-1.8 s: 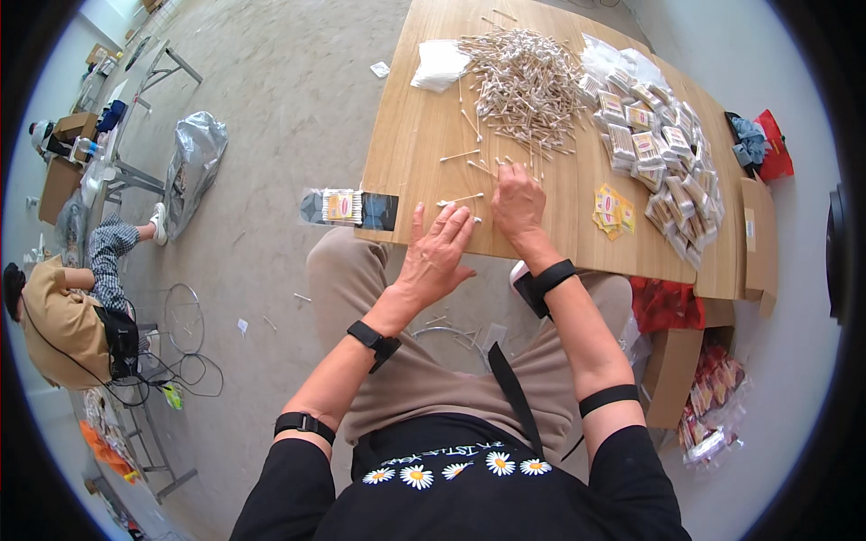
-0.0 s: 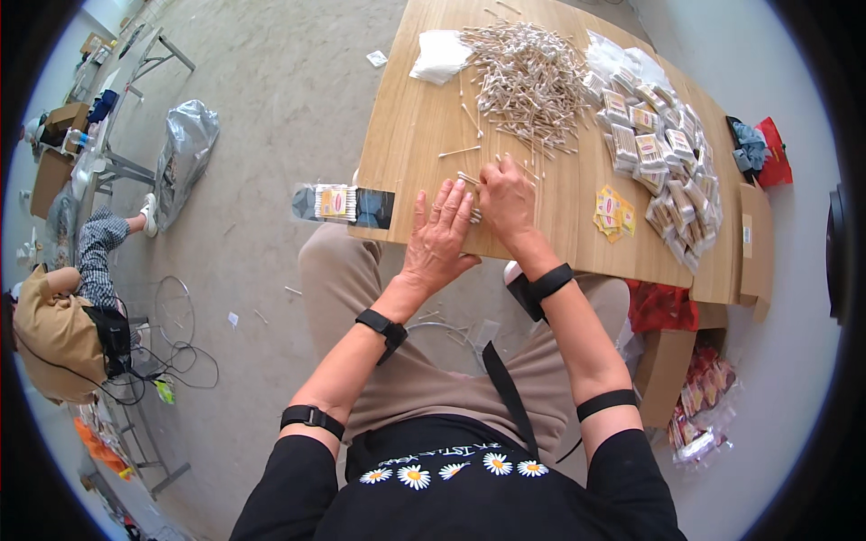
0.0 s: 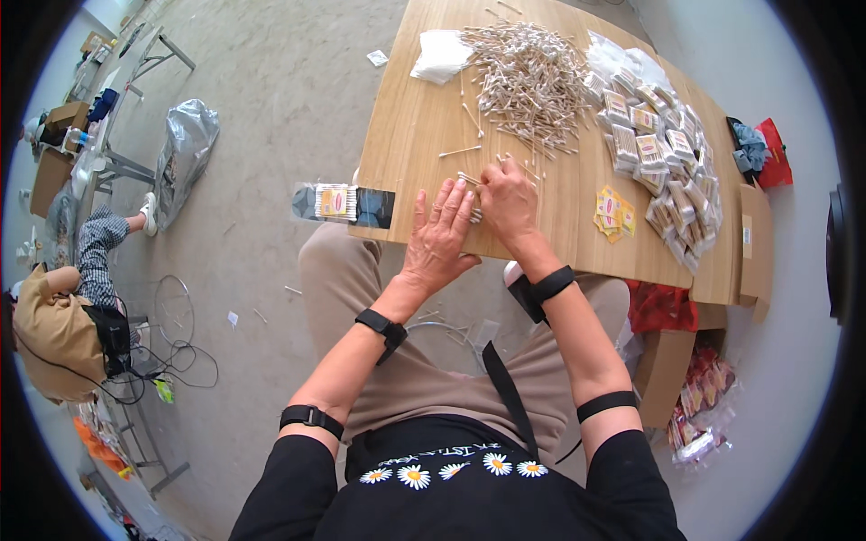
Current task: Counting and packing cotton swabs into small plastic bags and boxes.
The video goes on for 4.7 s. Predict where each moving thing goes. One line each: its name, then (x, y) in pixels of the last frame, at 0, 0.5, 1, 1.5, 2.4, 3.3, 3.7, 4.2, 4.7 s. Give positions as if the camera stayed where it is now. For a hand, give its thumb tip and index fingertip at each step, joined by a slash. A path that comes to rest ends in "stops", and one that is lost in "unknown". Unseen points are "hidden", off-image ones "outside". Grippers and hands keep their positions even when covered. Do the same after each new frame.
right hand: (487, 182)/(490, 180) (480, 168)/(481, 160) (480, 131)/(483, 125) (473, 164)/(475, 164) (522, 175)/(525, 173) (532, 172)/(539, 172) (527, 184)/(538, 185) (523, 164)/(529, 161) (499, 189)/(499, 184)

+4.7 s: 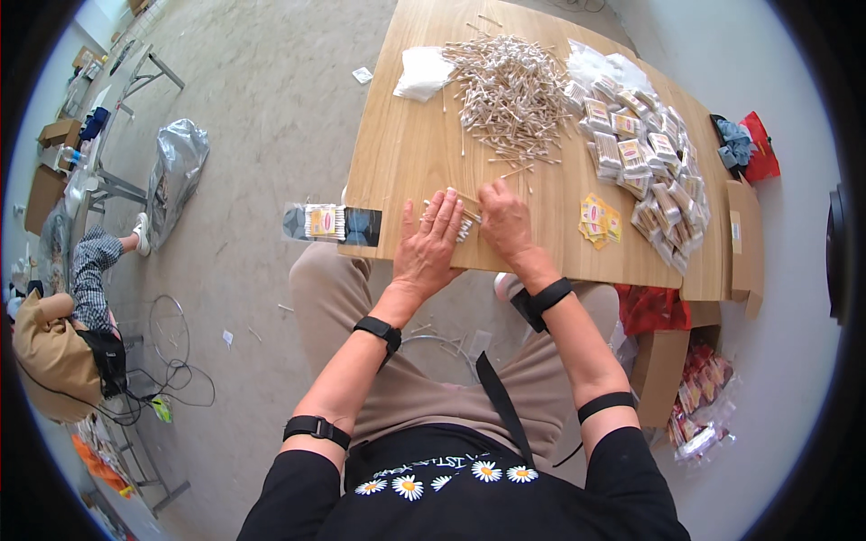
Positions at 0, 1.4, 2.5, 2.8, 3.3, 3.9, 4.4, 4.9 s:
left hand: (465, 266)/(460, 203) (445, 251)/(451, 203) (439, 245)/(446, 201) (441, 240)/(447, 202) (434, 241)/(437, 199) (440, 253)/(447, 204) (433, 255)/(443, 212) (427, 243)/(437, 197)
right hand: (484, 203)/(484, 198) (452, 253)/(462, 203) (448, 252)/(456, 204) (446, 253)/(459, 204) (447, 262)/(458, 205) (446, 253)/(456, 203) (448, 260)/(454, 208) (454, 264)/(478, 199)

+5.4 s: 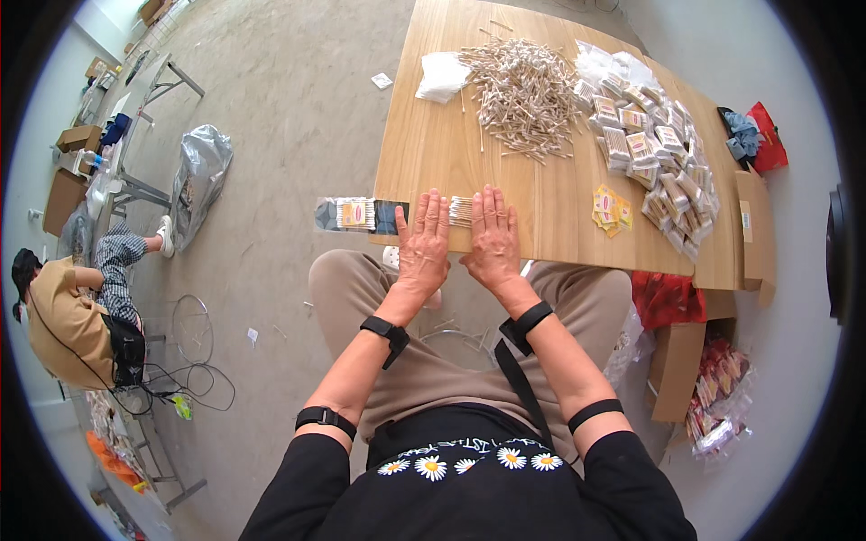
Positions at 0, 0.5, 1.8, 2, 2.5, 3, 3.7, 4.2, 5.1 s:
bunch of cotton swabs: (460, 211) (459, 212) (459, 212) (459, 212) (459, 212) (456, 213) (466, 214) (467, 215) (405, 220)
left hand: (441, 253)/(441, 201) (448, 263)/(453, 213) (445, 217)/(444, 216) (447, 215)/(445, 215) (445, 199)/(444, 194) (436, 183)/(448, 172) (446, 244)/(458, 196) (446, 243)/(456, 196) (353, 207)/(362, 218)

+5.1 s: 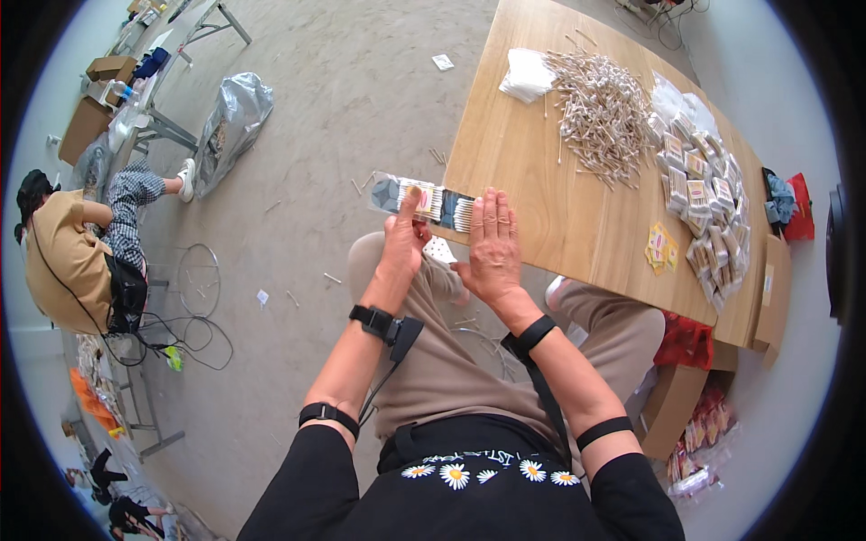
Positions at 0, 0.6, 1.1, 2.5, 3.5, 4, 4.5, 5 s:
bunch of cotton swabs: (465, 215) (445, 205) (449, 206) (451, 207) (445, 206) (442, 204) stops
left hand: (414, 191)/(419, 203) (410, 181)/(412, 185) (408, 181)/(410, 182) (395, 175)/(398, 183) (396, 178)/(396, 182) (389, 175)/(394, 181) (392, 177)/(400, 186) (395, 180)/(402, 185)
right hand: (460, 263)/(483, 200) (432, 250)/(454, 189) (436, 249)/(467, 188) (434, 249)/(471, 190) (428, 247)/(462, 187) unknown

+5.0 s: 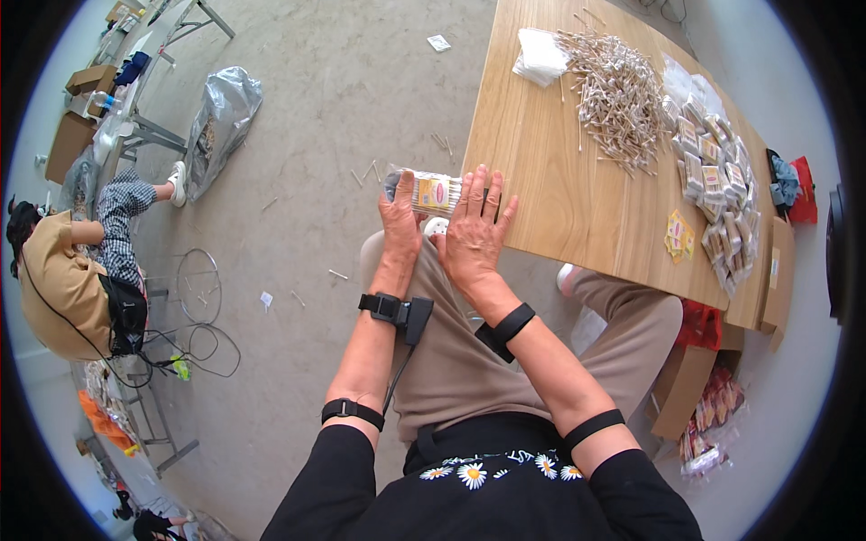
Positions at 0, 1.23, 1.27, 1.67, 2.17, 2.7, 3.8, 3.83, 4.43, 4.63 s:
left hand: (406, 172)/(413, 177) (403, 169)/(408, 175) (398, 169)/(403, 175) (391, 177)/(377, 176) (554, 266)/(564, 201) (554, 269)/(568, 207) unknown
right hand: (436, 235)/(474, 177) (444, 233)/(486, 176) (442, 232)/(483, 176) (542, 159)/(573, 135) (585, 189)/(593, 160) (587, 179)/(586, 177) (603, 177)/(607, 171) (605, 174)/(608, 167) (586, 186)/(589, 182) (591, 182)/(591, 178)

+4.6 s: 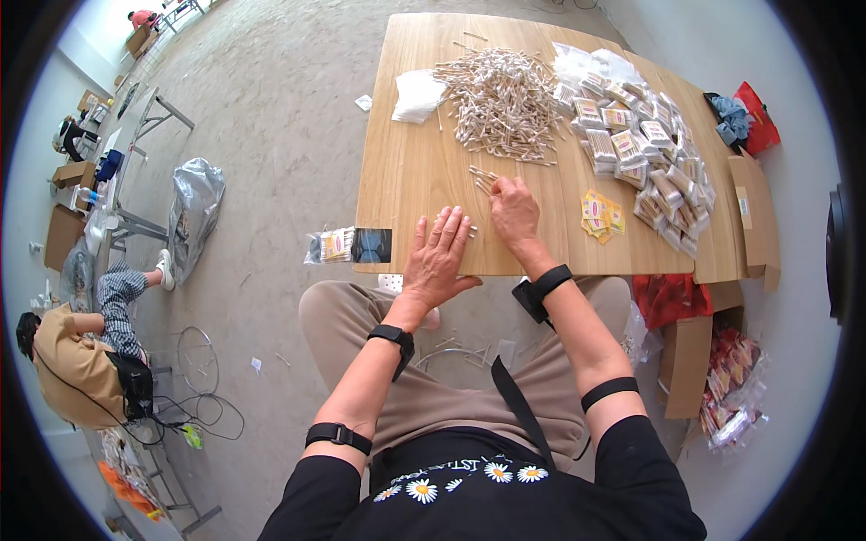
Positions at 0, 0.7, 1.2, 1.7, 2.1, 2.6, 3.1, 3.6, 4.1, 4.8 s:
right hand: (495, 194)/(495, 190) (493, 198)/(496, 196) (498, 196)/(501, 196) (481, 202)/(482, 202) (500, 187)/(504, 185) (493, 193)/(500, 192) (506, 196)/(509, 196) (489, 198)/(489, 196) (499, 211)/(499, 204) (479, 214)/(476, 214)

